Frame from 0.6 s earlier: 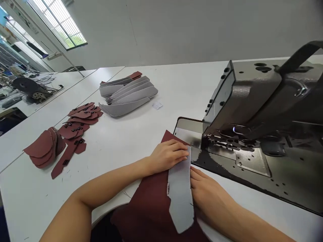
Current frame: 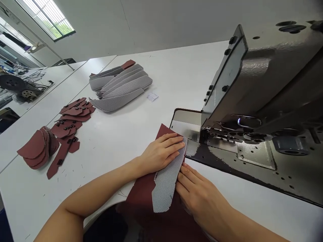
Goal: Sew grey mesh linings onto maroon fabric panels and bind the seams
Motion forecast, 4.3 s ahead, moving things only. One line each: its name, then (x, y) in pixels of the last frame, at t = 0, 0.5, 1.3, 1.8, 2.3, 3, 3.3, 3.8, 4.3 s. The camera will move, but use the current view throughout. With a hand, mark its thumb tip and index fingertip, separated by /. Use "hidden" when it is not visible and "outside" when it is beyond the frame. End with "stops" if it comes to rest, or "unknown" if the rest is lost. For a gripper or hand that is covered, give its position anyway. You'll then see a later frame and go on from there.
large maroon panel with grey backing: (154, 207) (169, 205) (175, 210) (182, 214) (179, 196) (184, 176) (184, 162) (190, 155) (189, 152)
narrow maroon strip with black clips and grey backing: (169, 175) (187, 170) (191, 169) (197, 144) (197, 137) (198, 133) (198, 126) (198, 119) (201, 133)
left hand: (178, 153)/(185, 146) (197, 148)/(203, 143) (211, 156)/(199, 145) (192, 159)/(196, 163) (195, 152)/(200, 158) (196, 144)/(199, 148) (198, 140)/(196, 146) (200, 141)/(195, 146) (200, 135)/(201, 139)
right hand: (182, 189)/(169, 179) (206, 186)/(186, 176) (209, 184)/(191, 174) (210, 215)/(193, 196) (212, 216)/(195, 203) (217, 222)/(193, 200) (200, 200)/(183, 185) (202, 211)/(180, 188) (192, 190)/(173, 177)

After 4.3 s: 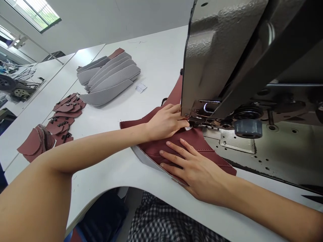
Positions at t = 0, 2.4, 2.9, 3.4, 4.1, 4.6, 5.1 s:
large maroon panel with grey backing: (174, 141) (159, 91) (165, 90) (163, 92) (132, 159) (147, 156) (149, 160)
narrow maroon strip with black clips and grey backing: (185, 122) (174, 87) (168, 93) (165, 96) (154, 112) (156, 120) (158, 122)
left hand: (184, 124)/(186, 128) (175, 119)/(181, 123) (177, 119)/(181, 125) (177, 124)/(176, 128) (153, 120)/(161, 102) (153, 165)/(157, 154) (153, 164)/(156, 155)

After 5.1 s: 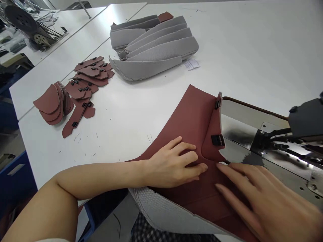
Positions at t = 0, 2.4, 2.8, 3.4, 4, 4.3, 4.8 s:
large maroon panel with grey backing: (189, 168) (254, 134) (213, 132) (219, 133) (217, 133) (219, 132) (215, 133)
rounded maroon piece with grey mesh backing: (47, 99) (276, 223) (234, 215) (247, 231) (241, 225) (234, 223) (240, 224)
left hand: (199, 176)/(204, 166) (286, 196)/(275, 172) (252, 170)/(249, 160) (248, 163)/(254, 155) (248, 174)/(245, 157) (247, 169)/(248, 157) (242, 163)/(244, 155)

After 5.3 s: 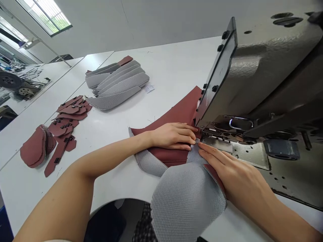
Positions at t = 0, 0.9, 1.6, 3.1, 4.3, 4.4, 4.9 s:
large maroon panel with grey backing: (169, 133) (171, 125) (175, 129) (181, 115) (187, 102) (187, 102) (184, 97)
rounded maroon piece with grey mesh backing: (189, 196) (189, 184) (186, 183) (177, 145) (174, 131) (174, 132) (173, 128)
left hand: (190, 150)/(193, 145) (193, 142)/(197, 139) (208, 179)/(208, 155) (185, 151)/(200, 153) (192, 154)/(199, 154) (189, 153)/(199, 154) (186, 145)/(198, 150)
right hand: (219, 163)/(201, 153) (217, 156)/(202, 145) (214, 155)/(201, 146) (186, 197)/(182, 168) (175, 184)/(176, 157) (188, 180)/(179, 163) (220, 155)/(202, 149)

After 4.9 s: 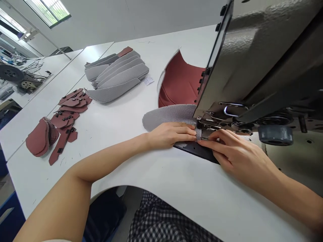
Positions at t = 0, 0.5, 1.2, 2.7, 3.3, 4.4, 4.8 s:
large maroon panel with grey backing: (179, 84) (186, 72) (184, 71) (173, 99) (173, 99) (173, 96) (169, 103)
rounded maroon piece with grey mesh backing: (170, 119) (174, 104) (173, 104) (164, 140) (164, 140) (163, 133) (165, 141)
white binding tape with blue stripes: hidden hidden hidden outside outside (217, 193) (212, 186)
left hand: (183, 137)/(195, 141) (185, 121)/(196, 126) (187, 119)/(195, 121) outside outside (181, 157)/(195, 133) (193, 160)/(195, 138)
right hand: (217, 145)/(199, 140) (213, 140)/(202, 132) (218, 141)/(206, 136) outside unknown

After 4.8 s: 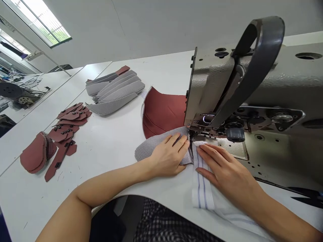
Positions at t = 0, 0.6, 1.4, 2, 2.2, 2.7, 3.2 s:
rounded maroon piece with grey mesh backing: (163, 147) (167, 137) (170, 140) (168, 143) (166, 143) (164, 143) (160, 143)
white binding tape with blue stripes: (206, 185) (192, 187) (189, 184) stops
left hand: (188, 164)/(189, 143) (179, 135)/(189, 135) (181, 145)/(191, 143) (182, 153)/(192, 148) (183, 158)/(191, 152) (184, 164)/(190, 152) (181, 148)/(188, 142)
right hand: (199, 165)/(196, 149) (188, 163)/(186, 145) (185, 163)/(189, 144) (189, 162)/(191, 146) (190, 160)/(191, 144) (202, 162)/(190, 151) (196, 157)/(186, 148)

